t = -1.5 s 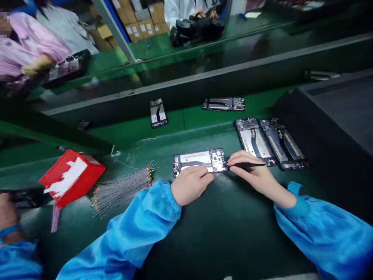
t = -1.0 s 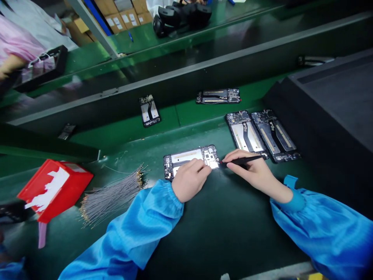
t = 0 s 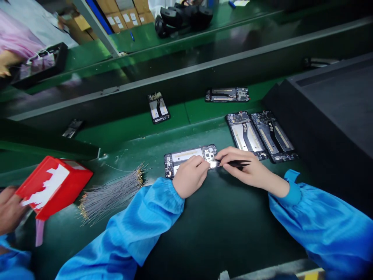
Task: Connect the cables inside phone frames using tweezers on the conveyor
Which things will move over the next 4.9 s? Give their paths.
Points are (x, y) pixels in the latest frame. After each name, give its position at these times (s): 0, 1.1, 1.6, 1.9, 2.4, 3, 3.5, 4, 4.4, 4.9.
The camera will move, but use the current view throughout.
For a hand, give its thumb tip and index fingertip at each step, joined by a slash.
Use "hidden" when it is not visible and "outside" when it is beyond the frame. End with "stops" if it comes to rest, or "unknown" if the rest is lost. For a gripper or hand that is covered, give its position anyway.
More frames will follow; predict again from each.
black tweezers: (234, 163) (214, 156) (213, 155) (212, 155) (210, 154) (206, 153) (206, 153) (202, 157) (201, 156) hidden
open phone frame: (191, 160) (193, 160) (192, 160) (188, 158) (189, 157) (184, 159) (183, 161) (182, 164) (182, 166) (174, 134)
open phone frame: (159, 107) (159, 107) (159, 107) (159, 107) (159, 107) (159, 107) (159, 107) (159, 107) (159, 107) (196, 96)
left hand: (207, 167)/(208, 169) (207, 173)/(216, 170) (198, 170)/(208, 171) (198, 171)/(209, 170) (198, 172)/(207, 170) (199, 172)/(206, 174) (197, 168)/(200, 171) (198, 167)/(199, 172) (198, 173)/(200, 175) (197, 157)/(194, 143)
right hand: (227, 165)/(220, 166) (217, 162)/(202, 147) (216, 163)/(203, 147) (216, 163)/(203, 148) (212, 164)/(203, 149) (210, 164)/(204, 149) (207, 165)/(205, 151) (207, 165)/(203, 152) (207, 165)/(202, 153) (192, 112)/(202, 103)

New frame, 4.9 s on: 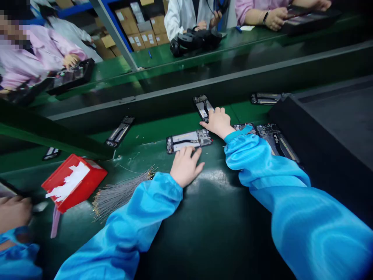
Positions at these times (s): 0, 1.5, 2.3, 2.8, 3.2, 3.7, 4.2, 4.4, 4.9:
black tweezers: hidden (207, 196) (200, 164) (203, 162) (202, 162) (197, 174) (243, 163) (243, 170) (241, 174)
open phone frame: (189, 141) (220, 113) stops
open phone frame: (205, 108) (201, 163) (202, 170) (200, 168) (200, 168) (202, 170) (203, 169) (194, 169) (197, 167)
left hand: (204, 165)/(202, 151) (183, 168)/(185, 170) (185, 172)/(186, 175) (186, 173)/(187, 175) (186, 173)/(188, 175) (185, 174)/(187, 176) (197, 186)/(196, 189) (201, 187)/(198, 189) (209, 180)/(208, 183)
right hand: (201, 122)/(210, 114) (203, 186)/(203, 180) (193, 168)/(191, 168) (195, 168)/(193, 167) (195, 168)/(192, 167) (191, 176)/(188, 178) (237, 167)/(237, 169) (229, 173)/(227, 172) (228, 178)/(226, 177)

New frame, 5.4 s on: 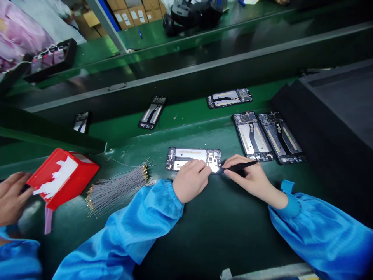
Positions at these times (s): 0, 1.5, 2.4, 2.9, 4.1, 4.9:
black tweezers: (240, 166) (219, 162) (218, 160) (216, 159) (208, 159) (199, 156)
open phone frame: (194, 160) (195, 162) (195, 161) (191, 161) (186, 161) (183, 162)
left hand: (207, 173)/(205, 176) (206, 168)/(210, 168) (200, 174)/(209, 173) (200, 173)/(208, 173) (199, 173)/(205, 175) (198, 169)/(200, 173)
right hand: (226, 171)/(225, 170) (220, 169)/(208, 151) (219, 169)/(207, 148) (216, 170)/(206, 148) (208, 168)/(201, 146) (208, 168)/(204, 156)

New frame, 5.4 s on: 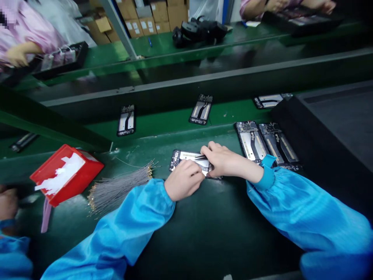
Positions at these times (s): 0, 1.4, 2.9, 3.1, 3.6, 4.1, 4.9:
black tweezers: (200, 158) hidden (203, 157) (203, 158) (202, 158) (202, 159) (197, 172)
open phone frame: (196, 164) (189, 111) stops
open phone frame: (201, 109) (199, 170) (212, 164) stops
right hand: (209, 171)/(204, 156) (186, 194)/(189, 178) (196, 163)/(194, 161) (196, 163)/(194, 162) (196, 163)/(194, 162) (196, 164)/(194, 162) (194, 171)/(190, 172)

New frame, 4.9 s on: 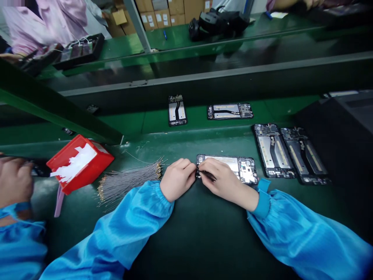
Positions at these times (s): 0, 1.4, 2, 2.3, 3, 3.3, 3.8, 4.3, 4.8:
black tweezers: (208, 175) (258, 182) (258, 184) (254, 194) (236, 174) (234, 174) (228, 172) (230, 171) (226, 168)
open phone frame: (227, 169) (204, 167) stops
left hand: (193, 170)/(193, 173) (218, 182)/(216, 185) (218, 182)/(217, 185) (218, 183)/(217, 185) (219, 177)/(218, 179) (220, 185)/(225, 185) (218, 187)/(226, 186) (211, 182)/(221, 184) (211, 183)/(219, 183)
right hand: (205, 173)/(200, 174) (244, 185)/(242, 182) (243, 188)/(242, 184) (240, 191)/(237, 191) (233, 180)/(221, 160) (233, 180)/(222, 161) (231, 180)/(220, 161) stops

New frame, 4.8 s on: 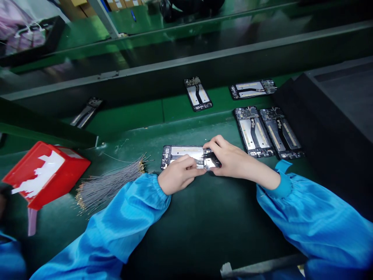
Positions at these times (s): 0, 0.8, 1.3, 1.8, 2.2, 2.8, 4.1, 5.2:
black tweezers: (210, 156) (207, 153) (205, 153) (199, 154) (199, 156) (208, 148) (206, 173) (202, 154)
open phone frame: (190, 158) (189, 159) (190, 158) (189, 158) (189, 158) (191, 159) (180, 91) (180, 91)
open phone frame: (198, 93) (198, 93) (198, 93) (198, 93) (198, 93) (198, 93) (192, 138) (206, 157)
left hand: (196, 173)/(205, 171) (197, 172)/(203, 174) (196, 169)/(201, 171) (195, 167)/(199, 170) (195, 170)/(199, 176) (201, 186)/(207, 180) (156, 168)/(158, 171) (180, 165)/(181, 167)
right hand: (214, 167)/(204, 151) (208, 167)/(205, 150) (205, 166)/(201, 152) (206, 166)/(204, 153) (208, 165)/(203, 155) (204, 153)/(204, 143) (203, 166)/(202, 153) (190, 160)/(189, 160)

